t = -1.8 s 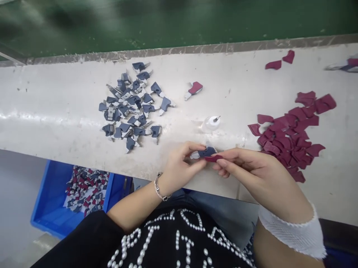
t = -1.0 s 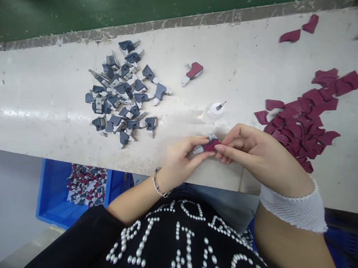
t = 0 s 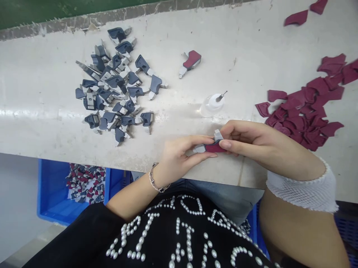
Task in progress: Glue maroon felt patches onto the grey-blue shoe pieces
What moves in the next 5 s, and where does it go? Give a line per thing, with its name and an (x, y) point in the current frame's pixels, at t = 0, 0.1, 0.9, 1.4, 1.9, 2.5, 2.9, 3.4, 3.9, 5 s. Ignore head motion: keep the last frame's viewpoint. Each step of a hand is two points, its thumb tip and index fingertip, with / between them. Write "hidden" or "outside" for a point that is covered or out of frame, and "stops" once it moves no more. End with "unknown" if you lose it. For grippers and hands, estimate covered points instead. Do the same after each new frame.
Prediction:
grey-blue shoe piece: (211, 144) (212, 145) (216, 151) (210, 142) (210, 141) (213, 143) (213, 144) (214, 143) (216, 147) (215, 141)
maroon felt patch: (214, 148) (215, 149) (219, 156) (215, 144) (212, 147) (218, 147) (217, 148) (216, 146) (217, 152) (212, 148)
left hand: (216, 159)/(215, 141) (217, 160)/(216, 143) (218, 167)/(225, 150) (214, 156)/(214, 138) (213, 155)/(213, 137) (218, 159)/(217, 142) (218, 159)/(218, 144) (215, 156)/(218, 143) (215, 161)/(219, 147) (213, 157)/(215, 137)
right hand: (219, 144)/(225, 148) (220, 146)/(228, 149) (224, 151)/(224, 154) (228, 152)/(221, 137) (220, 146)/(223, 148) (222, 143)/(229, 148) (221, 141)/(227, 146) (219, 141)/(221, 138) (222, 148)/(226, 147) (224, 149)/(209, 142)

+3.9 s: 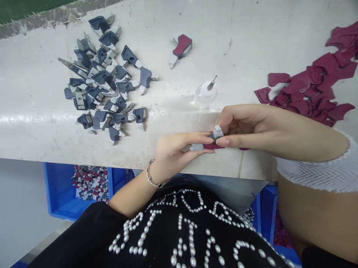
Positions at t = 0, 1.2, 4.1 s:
grey-blue shoe piece: (211, 141) (209, 134) (202, 16)
maroon felt patch: (213, 146) (206, 142) hidden
left hand: (211, 155)/(214, 140) (209, 151)/(210, 129) (239, 1)/(211, 19)
right hand: (216, 141)/(222, 140) (218, 142)/(203, 136) (209, 117)/(219, 79)

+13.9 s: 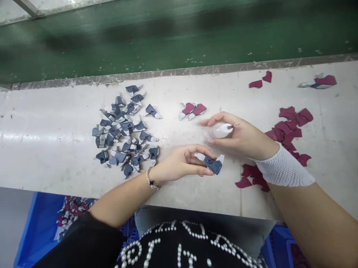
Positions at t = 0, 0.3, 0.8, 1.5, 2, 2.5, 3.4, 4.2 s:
grey-blue shoe piece: (212, 164) (212, 161) (209, 159) (206, 154) (208, 153) (208, 153) (211, 156) (215, 160)
maroon felt patch: hidden hidden hidden (210, 159) (211, 155) (210, 154) (213, 159) (217, 164)
left hand: (214, 174)/(214, 158) (214, 172)/(213, 156) (214, 171)/(208, 157) (210, 164)/(206, 152) (213, 167)/(210, 154) (210, 167)/(208, 152) (211, 168)/(213, 155) (214, 175)/(214, 157)
right hand: (211, 138)/(209, 122) (246, 146)/(251, 140) (236, 156)/(229, 160) (213, 161)/(210, 159) (216, 157)/(221, 159) (214, 156)/(221, 158) (215, 154)/(218, 160) (218, 164)/(230, 177)

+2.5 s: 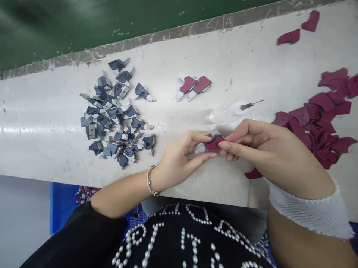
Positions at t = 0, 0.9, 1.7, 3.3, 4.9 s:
grey-blue shoe piece: (211, 141) (215, 146) (220, 152) hidden (219, 78)
maroon felt patch: (214, 144) (218, 150) (222, 156) hidden (222, 74)
grey-blue shoe piece: (148, 142) (148, 142) (148, 142) (145, 142) (215, 164)
left hand: (214, 159)/(212, 141) (215, 160)/(218, 144) (218, 169)/(219, 147) (150, 145)/(136, 133) (211, 172)/(217, 151)
right hand: (219, 146)/(228, 148) (220, 143)/(224, 151) (223, 156)/(239, 170) unknown

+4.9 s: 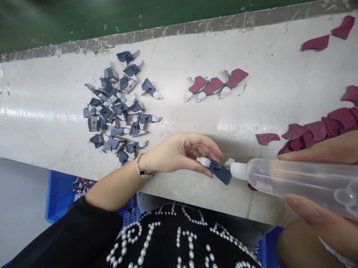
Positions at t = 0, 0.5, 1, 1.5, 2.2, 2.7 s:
grey-blue shoe piece: (219, 171) (219, 172) (216, 161) (225, 172) (224, 168) (224, 165)
clear glue bottle with needle tip: hidden hidden (314, 146) (341, 158) (243, 168) hidden
left hand: (214, 180)/(223, 159) (213, 178)/(223, 159) (213, 172)/(216, 153) (218, 180)/(219, 161) (223, 176)/(218, 160) (216, 166)/(218, 146)

